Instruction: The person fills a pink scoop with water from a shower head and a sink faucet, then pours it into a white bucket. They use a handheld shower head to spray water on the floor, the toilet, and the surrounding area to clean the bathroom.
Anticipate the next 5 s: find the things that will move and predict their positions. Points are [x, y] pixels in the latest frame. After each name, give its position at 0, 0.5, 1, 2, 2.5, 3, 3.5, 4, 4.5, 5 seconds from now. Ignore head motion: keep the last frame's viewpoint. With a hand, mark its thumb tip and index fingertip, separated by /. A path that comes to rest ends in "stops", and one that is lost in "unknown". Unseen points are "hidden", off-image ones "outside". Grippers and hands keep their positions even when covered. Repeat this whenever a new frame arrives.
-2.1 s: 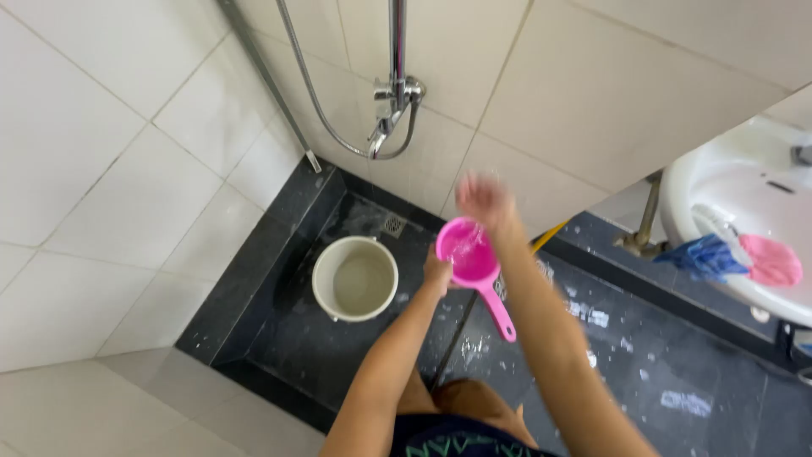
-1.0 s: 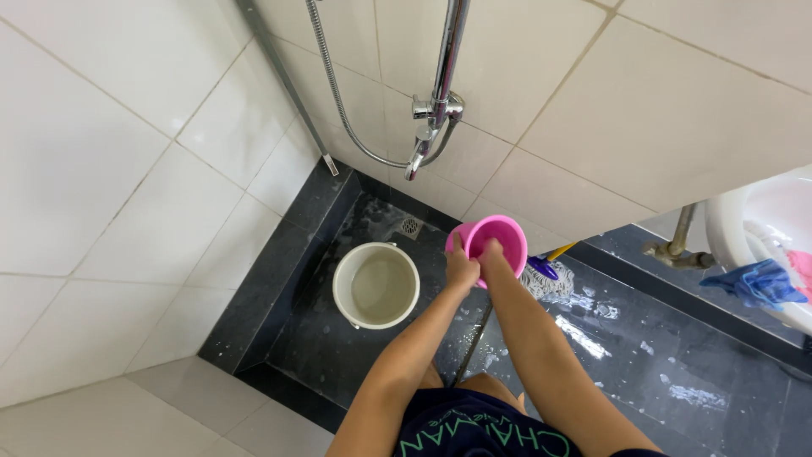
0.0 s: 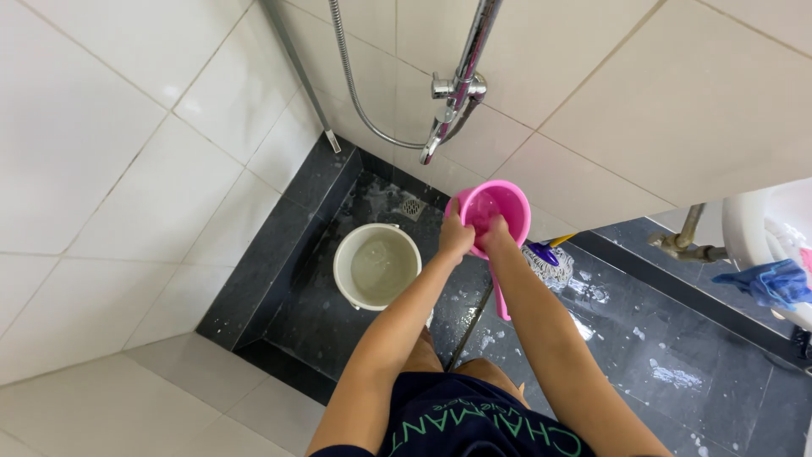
pink plastic water scoop: [495, 218] [471, 209] [453, 215] [483, 229] [472, 223] [464, 211] [434, 194] [432, 209] [439, 215] [475, 217]
left hand: [464, 227]/[454, 194] [454, 221]/[439, 193] [438, 214]/[418, 193] [457, 241]/[449, 210] [454, 233]/[435, 207] [447, 219]/[431, 191] [424, 208]/[408, 185] [418, 226]/[404, 197] [428, 227]/[413, 199] [459, 219]/[437, 202]
right hand: [489, 211]/[476, 204] [454, 105]/[448, 123] [418, 160]/[416, 162] [482, 224]/[474, 219] outside unknown

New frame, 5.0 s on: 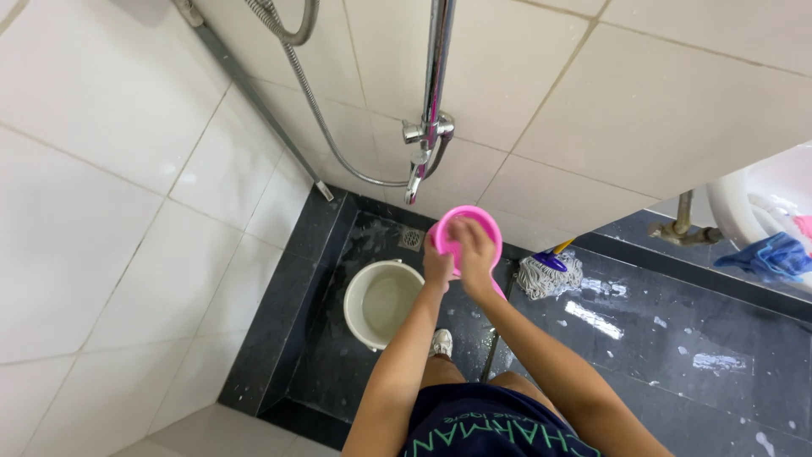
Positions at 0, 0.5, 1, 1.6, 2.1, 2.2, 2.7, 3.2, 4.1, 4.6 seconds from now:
pink plastic water scoop: [468, 240] [486, 284] [444, 252] [556, 288] [637, 373] [621, 281] [635, 211] [625, 368] [617, 318] [671, 432]
left hand: [453, 246]/[430, 232] [463, 295]/[450, 267] [432, 265]/[413, 248] [528, 281]/[515, 275] [539, 344]/[522, 343] [529, 299]/[513, 300] [505, 145]/[488, 139] [471, 318]/[464, 314] [470, 341]/[467, 332] [483, 408]/[480, 400]
right hand: [454, 228]/[447, 224] [481, 252]/[475, 252] unknown

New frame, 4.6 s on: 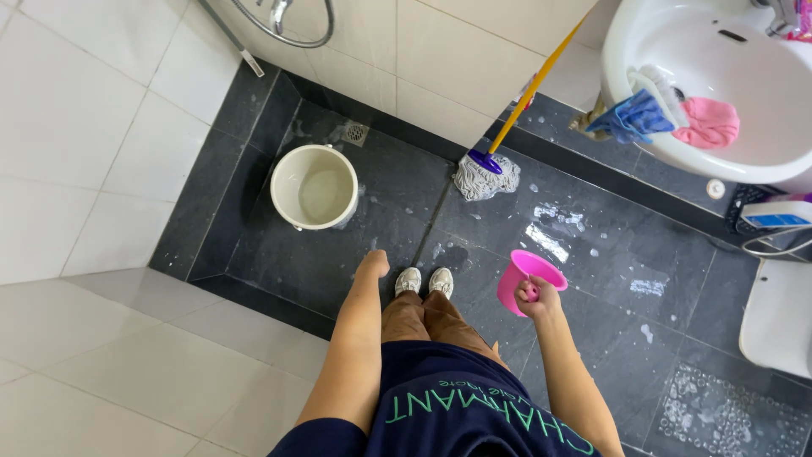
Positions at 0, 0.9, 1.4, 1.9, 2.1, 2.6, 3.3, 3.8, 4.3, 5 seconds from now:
pink plastic water scoop: [530, 281] [502, 218] [755, 158] outside [797, 76] [748, 67] [757, 60] [762, 56] stops
left hand: [380, 263]/[381, 259] [405, 276]/[401, 274] [565, 180]/[567, 173] [713, 107]/[713, 94] [706, 88]/[704, 74] [693, 113]/[685, 88] [738, 86]/[705, 64] [714, 38]/[708, 19] [701, 23]/outside [673, 22]/outside
right hand: [531, 273]/[531, 276] [514, 260]/[509, 257] [744, 242]/[712, 232] outside outside/[797, 136] [788, 101]/[806, 92] outside outside outside outside

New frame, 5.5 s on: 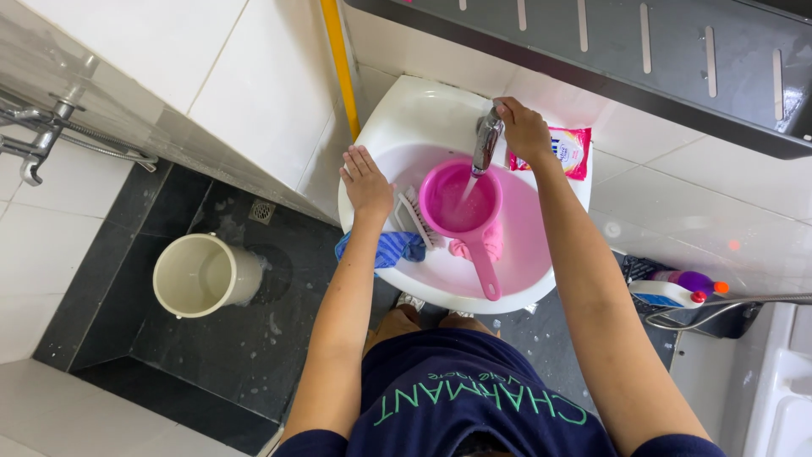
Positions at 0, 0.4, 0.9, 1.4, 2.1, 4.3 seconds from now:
pink plastic water scoop: [462, 201] [462, 201] [462, 201] [463, 202] [458, 197] [354, 148]
left hand: [395, 185]/[358, 148] [376, 176]/[359, 146] [381, 179]/[362, 149] [432, 199]/[411, 185] [433, 206]/[435, 210] unknown
right hand: [501, 105]/[498, 102] [502, 103]/[499, 100] [504, 103]/[501, 101] [511, 117]/[512, 114] [515, 186]/[511, 167] [403, 67]/[419, 56]

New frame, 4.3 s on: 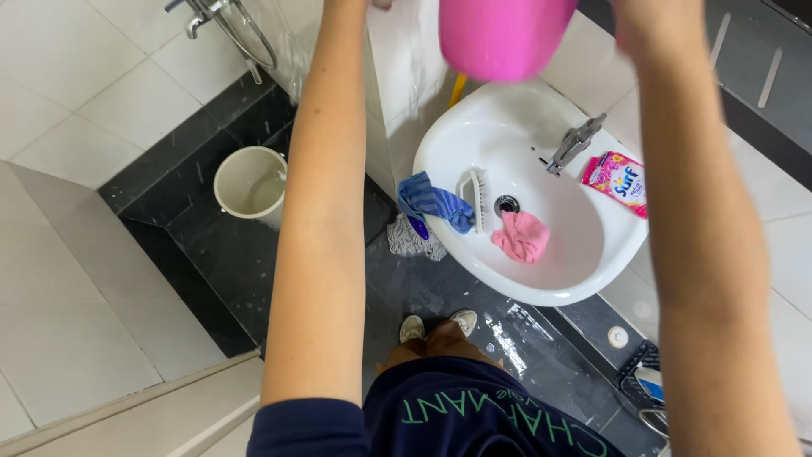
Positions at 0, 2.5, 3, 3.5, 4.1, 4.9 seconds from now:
pink plastic water scoop: [504, 32] hidden [553, 223] [560, 222] [553, 227] [534, 193]

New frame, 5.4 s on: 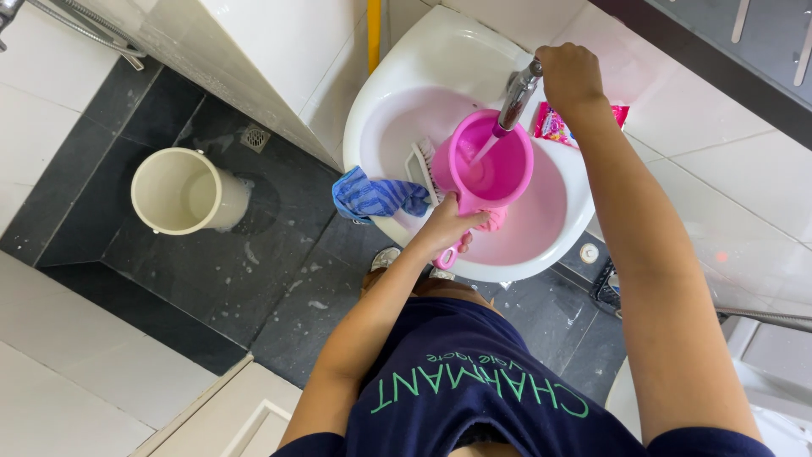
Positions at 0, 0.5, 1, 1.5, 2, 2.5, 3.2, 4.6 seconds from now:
left hand: [486, 216]/[470, 204] [482, 211]/[470, 203] [480, 211]/[469, 200] [478, 207]/[468, 199] [477, 207]/[469, 202] [478, 207]/[473, 199] [467, 197]/[467, 202] [468, 197]/[468, 203]
right hand: [555, 72]/[542, 63] [543, 70]/[540, 67] [544, 72]/[542, 64] [534, 90]/[548, 50] [537, 94]/[546, 45] [540, 99]/[543, 46] [541, 100]/[542, 46] [536, 94]/[543, 46]

